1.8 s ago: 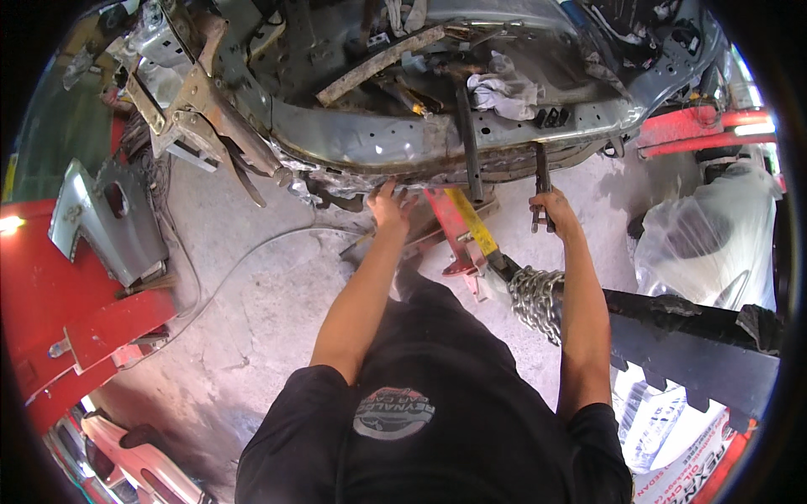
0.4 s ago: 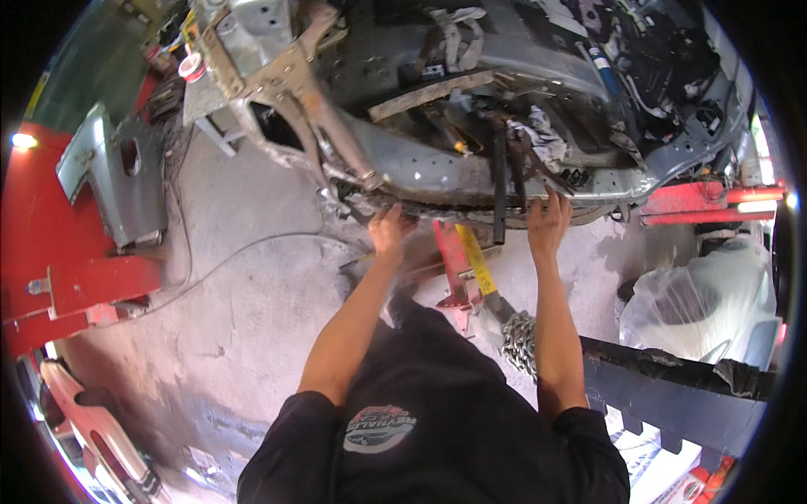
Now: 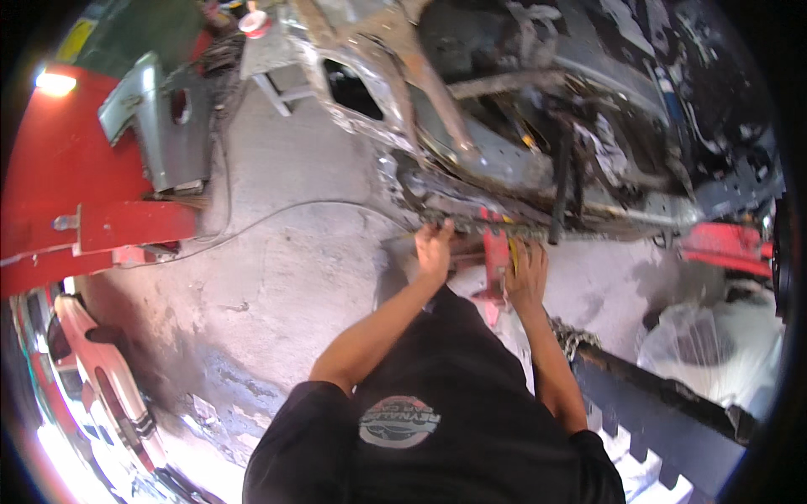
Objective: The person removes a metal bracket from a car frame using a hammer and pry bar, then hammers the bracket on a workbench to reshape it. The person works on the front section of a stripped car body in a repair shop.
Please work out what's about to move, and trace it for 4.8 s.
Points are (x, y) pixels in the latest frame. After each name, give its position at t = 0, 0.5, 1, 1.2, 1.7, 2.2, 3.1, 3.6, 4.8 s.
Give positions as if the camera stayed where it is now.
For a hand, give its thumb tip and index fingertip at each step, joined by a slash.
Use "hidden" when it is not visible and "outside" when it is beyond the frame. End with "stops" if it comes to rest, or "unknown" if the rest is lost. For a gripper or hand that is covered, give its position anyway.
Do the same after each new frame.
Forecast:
long perforated sheet-metal bracket: (482, 227) (422, 246) (317, 231) (291, 237) (276, 237) (268, 227) (330, 300) (335, 287) (215, 174)
yellow-handled hammer: hidden hidden hidden hidden hidden hidden (395, 237) hidden (316, 182)
left hand: (450, 223)/(453, 228) (404, 239)/(408, 245) (294, 252)/(305, 245) (283, 240)/(289, 228) (264, 229)/(271, 218) (250, 224)/(273, 211) (312, 289)/(324, 281) (329, 287)/(340, 284) (200, 172)/(209, 173)
right hand: (511, 262)/(518, 238) (471, 249)/(465, 230) (333, 236)/(340, 214) (300, 235)/(308, 212) (286, 249)/(295, 227) (289, 258)/(289, 234) (435, 262)/(434, 261) (405, 234)/(412, 237) (309, 203)/(315, 207)

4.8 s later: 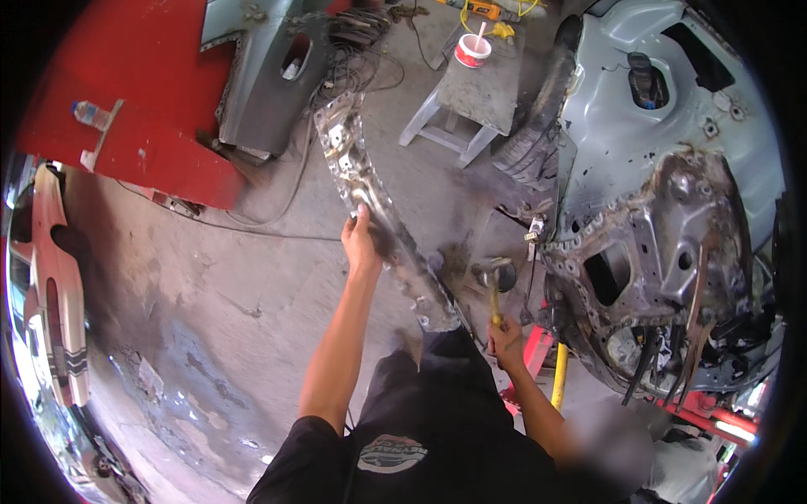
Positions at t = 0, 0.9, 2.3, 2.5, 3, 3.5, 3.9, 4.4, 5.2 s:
long perforated sheet-metal bracket: (381, 220) (436, 131) (436, 135) (436, 132) (436, 131) (434, 133) (435, 122) (429, 123) (431, 127)
yellow-handled hammer: (494, 297) (498, 161) (489, 141) (487, 135) (479, 94) (475, 96) (487, 107) (484, 124) (480, 129)
left hand: (360, 205)/(368, 212) (423, 109)/(423, 122) (426, 104)/(429, 119) (425, 104)/(428, 118) (424, 106)/(430, 120) (418, 113)/(427, 126) (421, 117)/(430, 126) (422, 124)/(434, 131) (425, 124)/(436, 131)
right hand: (490, 322)/(490, 326) (496, 184)/(496, 188) (494, 153)/(495, 153) (491, 145)/(494, 145) (483, 106)/(488, 104) (482, 104)/(487, 105) (490, 123)/(494, 122) (487, 138)/(491, 131) (482, 141)/(486, 139)

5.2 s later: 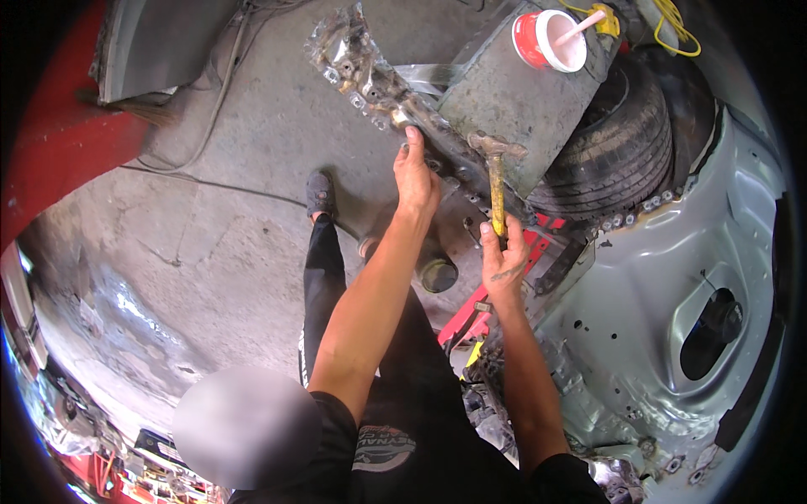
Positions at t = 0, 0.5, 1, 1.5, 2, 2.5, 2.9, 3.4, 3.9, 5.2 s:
long perforated sheet-metal bracket: (416, 129) (418, 135) (424, 138) (427, 143) (431, 147) (434, 148) (434, 147) (436, 145) (438, 145) (441, 140)
yellow-handled hammer: (496, 185) (505, 197) (511, 170) (518, 118) (475, 107) (471, 114) (486, 119) (494, 91) (481, 60) (490, 88)
left hand: (406, 129)/(424, 132) (404, 86)/(401, 101) (434, 88)/(427, 102) (424, 103)/(423, 115) (434, 99)/(422, 108) (436, 97)/(424, 108) (437, 97)/(423, 105) (439, 98)/(431, 110) (438, 98)/(430, 111) (441, 93)/(437, 108)
right hand: (486, 225)/(495, 214) (494, 240)/(500, 227) (511, 221)/(521, 201) (532, 173)/(539, 147) (516, 152)/(508, 116) (512, 154)/(498, 117) (524, 158)/(507, 119) (509, 140)/(498, 96) (510, 111)/(500, 64) (527, 128)/(513, 91)

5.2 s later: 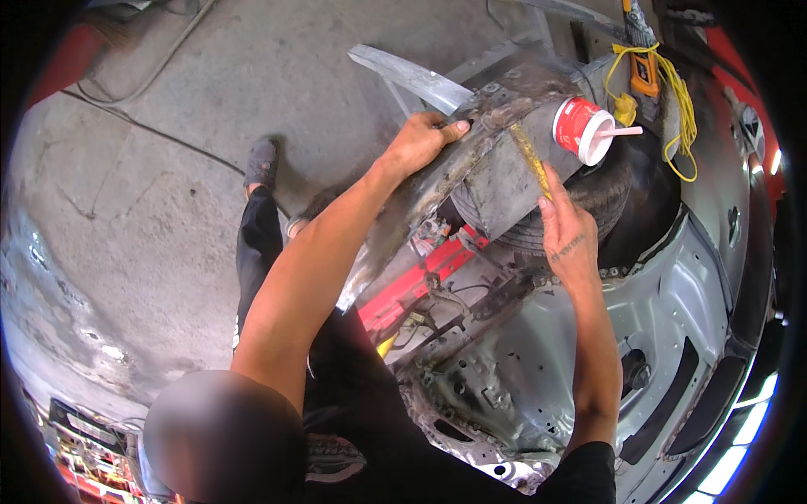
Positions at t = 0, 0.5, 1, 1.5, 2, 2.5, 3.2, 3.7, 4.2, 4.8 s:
yellow-handled hammer: (527, 151) (509, 174) (514, 171) (518, 168) (513, 177) (512, 181) (526, 175) (506, 172) (512, 173) (499, 178)
left hand: (468, 126)/(445, 129) (476, 119)/(457, 125) (476, 120)/(455, 122) (479, 119)/(460, 124) (482, 114)/(456, 118) (459, 129)/(433, 125) (471, 121)/(453, 123) stops
right hand: (545, 203)/(548, 166) (530, 222)/(532, 182) (538, 219)/(538, 181) (535, 216)/(537, 178) (533, 225)/(537, 187) (525, 227)/(530, 191) (544, 228)/(548, 189) (534, 226)/(532, 186) (537, 225)/(537, 185) (528, 228)/(529, 186)

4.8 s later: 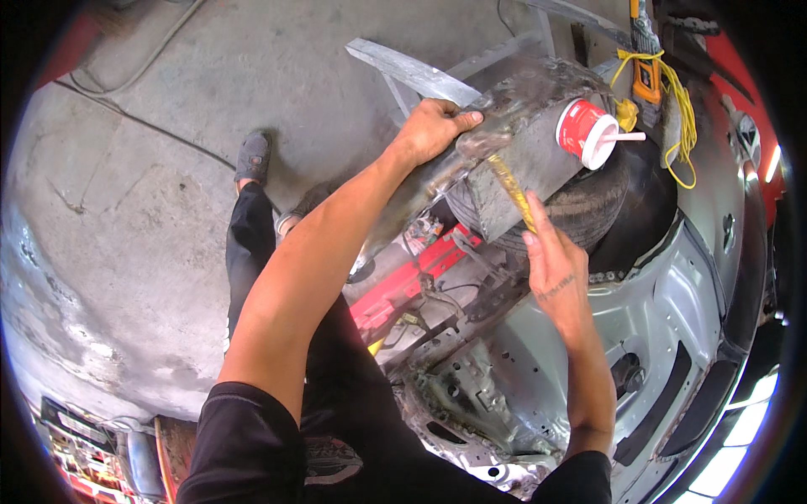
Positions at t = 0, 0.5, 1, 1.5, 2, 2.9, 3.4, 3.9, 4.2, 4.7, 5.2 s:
long perforated sheet-metal bracket: (448, 161) (448, 157) (447, 157) (451, 150) (446, 139) (620, 310) (474, 262) (426, 233) (397, 190) (408, 179) (423, 169)
yellow-handled hammer: (504, 179) (511, 174) (547, 175) (514, 180) (516, 256) (605, 379) (519, 337) (472, 323) (476, 296) (521, 250) (506, 183)
left hand: (477, 117)/(459, 118) (489, 112)/(458, 114) (492, 113)/(461, 116) (478, 109)/(449, 115) (431, 125)/(393, 150) (687, 218)/(617, 204) (492, 134)/(487, 154) (435, 131)/(437, 145) (436, 116)/(426, 128) (450, 121)/(433, 130) (456, 121)/(438, 127)
right hand: (531, 231)/(535, 189) (538, 231)/(539, 188) (541, 230)/(545, 190) (525, 230)/(535, 197) (463, 314)/(472, 289) (529, 426)/(555, 406) (463, 381)/(485, 362) (436, 370)/(453, 354) (441, 344)/(452, 327) (501, 304)/(511, 283) (520, 242)/(530, 211)

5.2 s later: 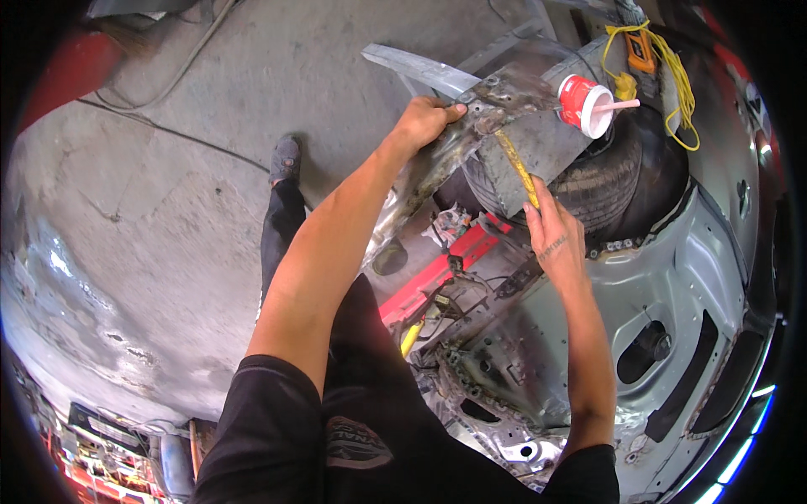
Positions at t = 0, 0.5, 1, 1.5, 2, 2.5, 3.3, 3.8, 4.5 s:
yellow-handled hammer: (512, 156) (516, 157) (519, 159) (521, 148) (558, 149) (527, 137) (507, 166) (524, 157) (523, 147)
right hand: (531, 208)/(537, 179) (537, 205)/(539, 170) (541, 209)/(544, 173) (538, 201)/(542, 161) (552, 191)/(564, 150) (543, 192)/(548, 150) (530, 207)/(532, 166) (541, 207)/(543, 173) (541, 204)/(546, 166)

